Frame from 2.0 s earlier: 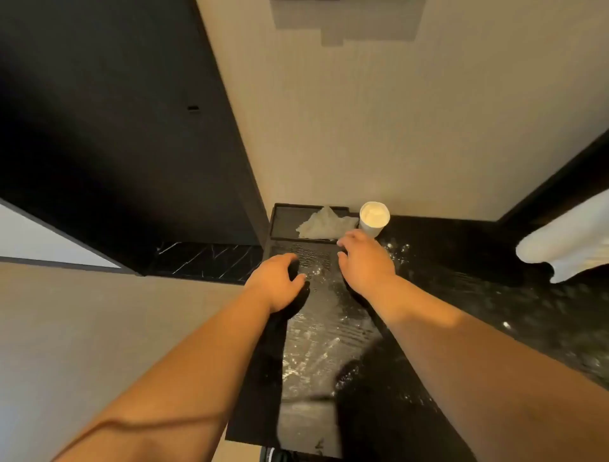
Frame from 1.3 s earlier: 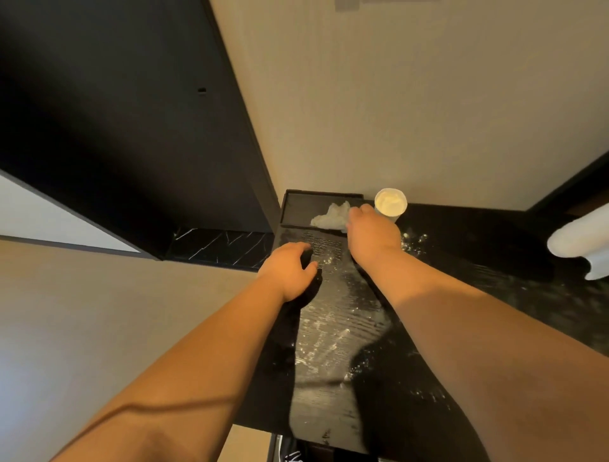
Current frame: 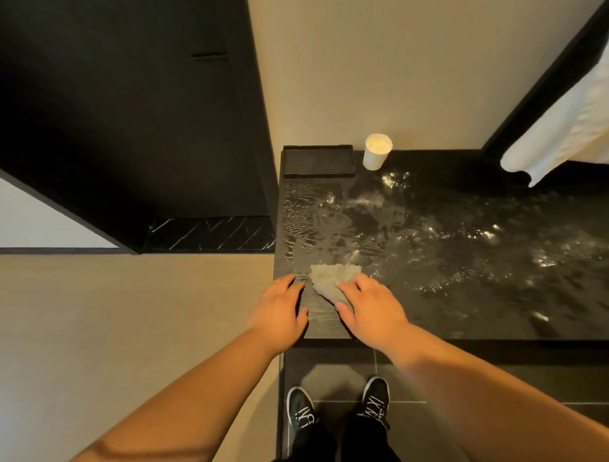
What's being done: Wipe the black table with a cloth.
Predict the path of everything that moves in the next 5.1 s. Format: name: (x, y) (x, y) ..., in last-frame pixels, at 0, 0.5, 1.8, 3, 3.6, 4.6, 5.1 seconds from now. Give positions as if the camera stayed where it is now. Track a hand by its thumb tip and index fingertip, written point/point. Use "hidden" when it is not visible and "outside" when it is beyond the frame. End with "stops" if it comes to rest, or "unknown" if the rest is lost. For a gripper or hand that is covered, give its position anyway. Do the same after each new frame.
grey cleaning cloth: (334, 281) (336, 280) (307, 274) (289, 297) (329, 281) (307, 219) (296, 218)
left hand: (308, 305)/(301, 277) (311, 310)/(296, 282) (278, 292)/(268, 270) (263, 324)/(253, 301) (275, 296)/(271, 274) (289, 260)/(273, 241) (285, 264)/(269, 244)
right hand: (338, 303)/(339, 281) (345, 290)/(347, 286) (303, 297)/(290, 270) (286, 318)/(270, 292) (320, 291)/(317, 265) (296, 233)/(292, 212) (288, 238)/(277, 216)

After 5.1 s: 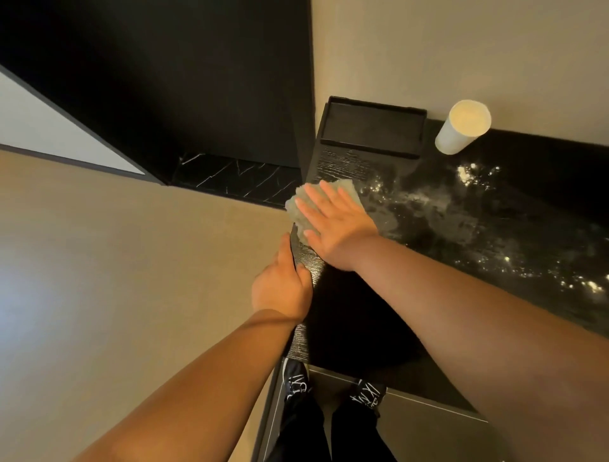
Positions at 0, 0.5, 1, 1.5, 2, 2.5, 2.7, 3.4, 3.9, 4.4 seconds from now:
grey cleaning cloth: (324, 207) (333, 214) (334, 211) (329, 176) (368, 175) (363, 180) (331, 165) (360, 175) (369, 180) (383, 186)
left hand: (298, 261)/(284, 230) (302, 257)/(285, 234) (308, 256)/(285, 225) (312, 259)/(287, 221) (323, 216)/(300, 190) (320, 212)/(298, 180) (321, 212)/(299, 181) (324, 211)/(299, 179) (326, 211)/(309, 177) (327, 211)/(309, 178)
right hand: (307, 230)/(301, 197) (323, 238)/(312, 207) (318, 237)/(314, 201) (300, 199)/(303, 166) (334, 192)/(347, 159) (345, 197)/(347, 167) (314, 180)/(310, 152) (340, 192)/(343, 164) (345, 194)/(350, 160) (352, 201)/(366, 164)

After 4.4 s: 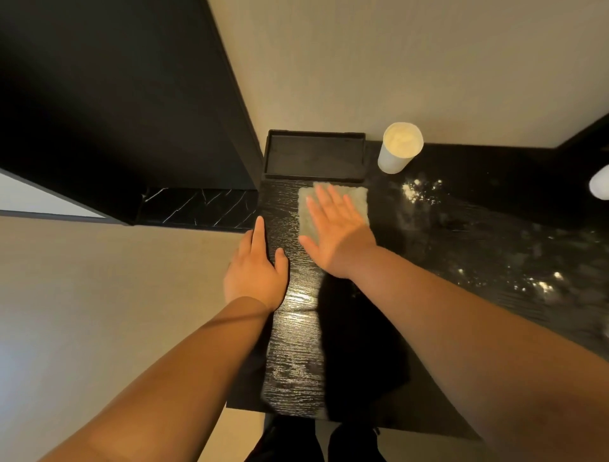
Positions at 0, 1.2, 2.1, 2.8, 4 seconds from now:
grey cleaning cloth: (332, 213) (330, 273) (375, 295) (477, 270) (433, 203)
left hand: (279, 247)/(257, 216) (277, 249)/(258, 219) (279, 273)/(262, 242) (338, 284)/(317, 246) (363, 234)/(346, 198)
right hand: (303, 234)/(313, 194) (306, 290)/(305, 252) (352, 322)/(356, 287) (451, 292)/(453, 259) (406, 219)/(412, 188)

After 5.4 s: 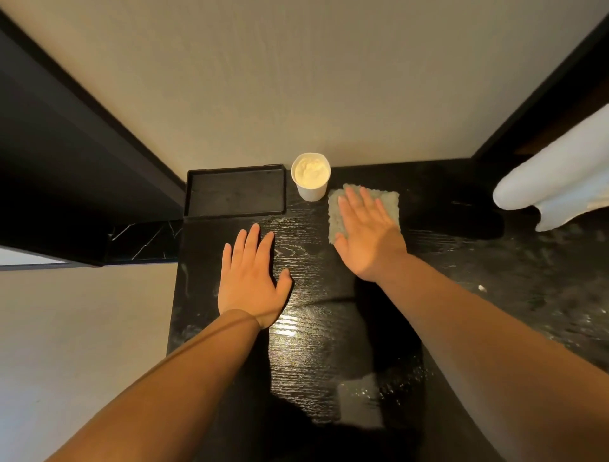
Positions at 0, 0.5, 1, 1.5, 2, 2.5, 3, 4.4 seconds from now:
grey cleaning cloth: (364, 213) (344, 207) (405, 194) (434, 210) (447, 214) (446, 208) (452, 195) (467, 213)
white paper cup: (311, 176) (298, 182) stops
left hand: (287, 268)/(269, 232) (287, 268)/(269, 232) (287, 268)/(270, 232) (287, 272)/(281, 233) (377, 242)/(371, 205) stops
right hand: (341, 230)/(346, 195) (320, 223)/(325, 191) (375, 207)/(391, 174) (404, 218)/(426, 189) (416, 225)/(435, 192) (415, 218)/(431, 184) (420, 199)/(449, 172) (432, 212)/(464, 191)

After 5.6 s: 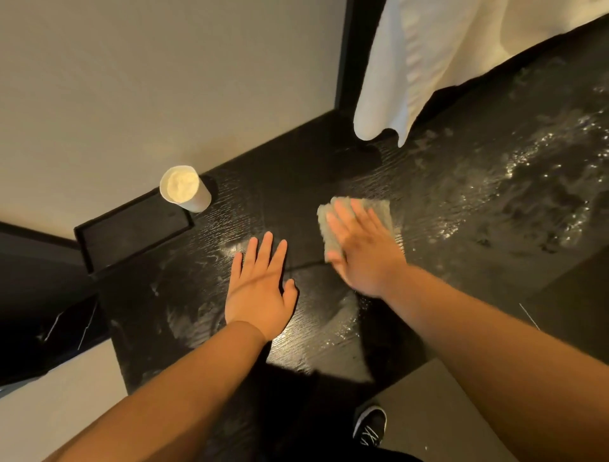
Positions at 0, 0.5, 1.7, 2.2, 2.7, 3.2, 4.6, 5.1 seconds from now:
grey cleaning cloth: (355, 227) (357, 236) (354, 340) (379, 348) (384, 338) (375, 338) (438, 254) (419, 276)
left hand: (288, 277)/(280, 239) (290, 278)/(281, 240) (268, 345)/(273, 297) (268, 342)/(274, 295) (268, 342)/(274, 296) (308, 320)/(306, 283) (355, 283)/(339, 247) (355, 284)/(340, 248)
right hand: (332, 253)/(335, 214) (331, 248)/(334, 214) (317, 352)/(335, 314) (345, 360)/(361, 321) (350, 358)/(363, 317) (347, 364)/(355, 320) (416, 275)/(417, 245) (397, 300)/(389, 257)

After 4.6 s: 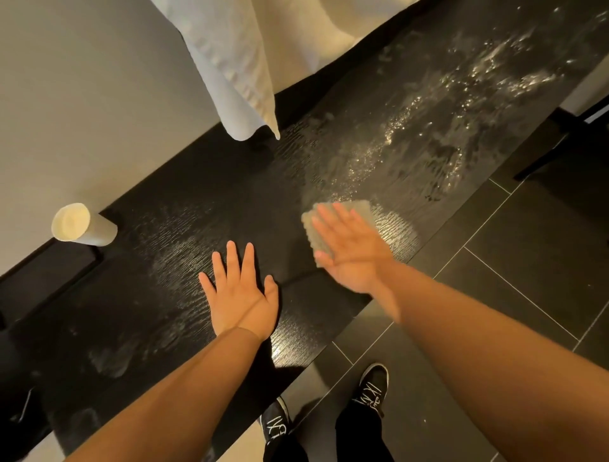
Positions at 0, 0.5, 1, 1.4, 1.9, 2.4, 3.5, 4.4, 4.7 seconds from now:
grey cleaning cloth: (338, 228) (318, 252) (357, 236) (352, 199) (306, 227) (329, 209) (379, 157) (313, 154) (347, 116)
left hand: (266, 274)/(246, 244) (266, 275)/(247, 245) (267, 274)/(246, 244) (267, 272)/(246, 243) (271, 271)/(247, 242) (272, 251)/(251, 224) (273, 212)/(257, 185) (290, 180)/(269, 160) (291, 181)/(269, 160)
right hand: (320, 251)/(321, 224) (298, 278)/(291, 242) (337, 254)/(335, 230) (332, 218)/(331, 189) (290, 255)/(279, 223) (310, 230)/(305, 204) (356, 169)/(359, 147) (296, 173)/(285, 146) (328, 130)/(324, 110)

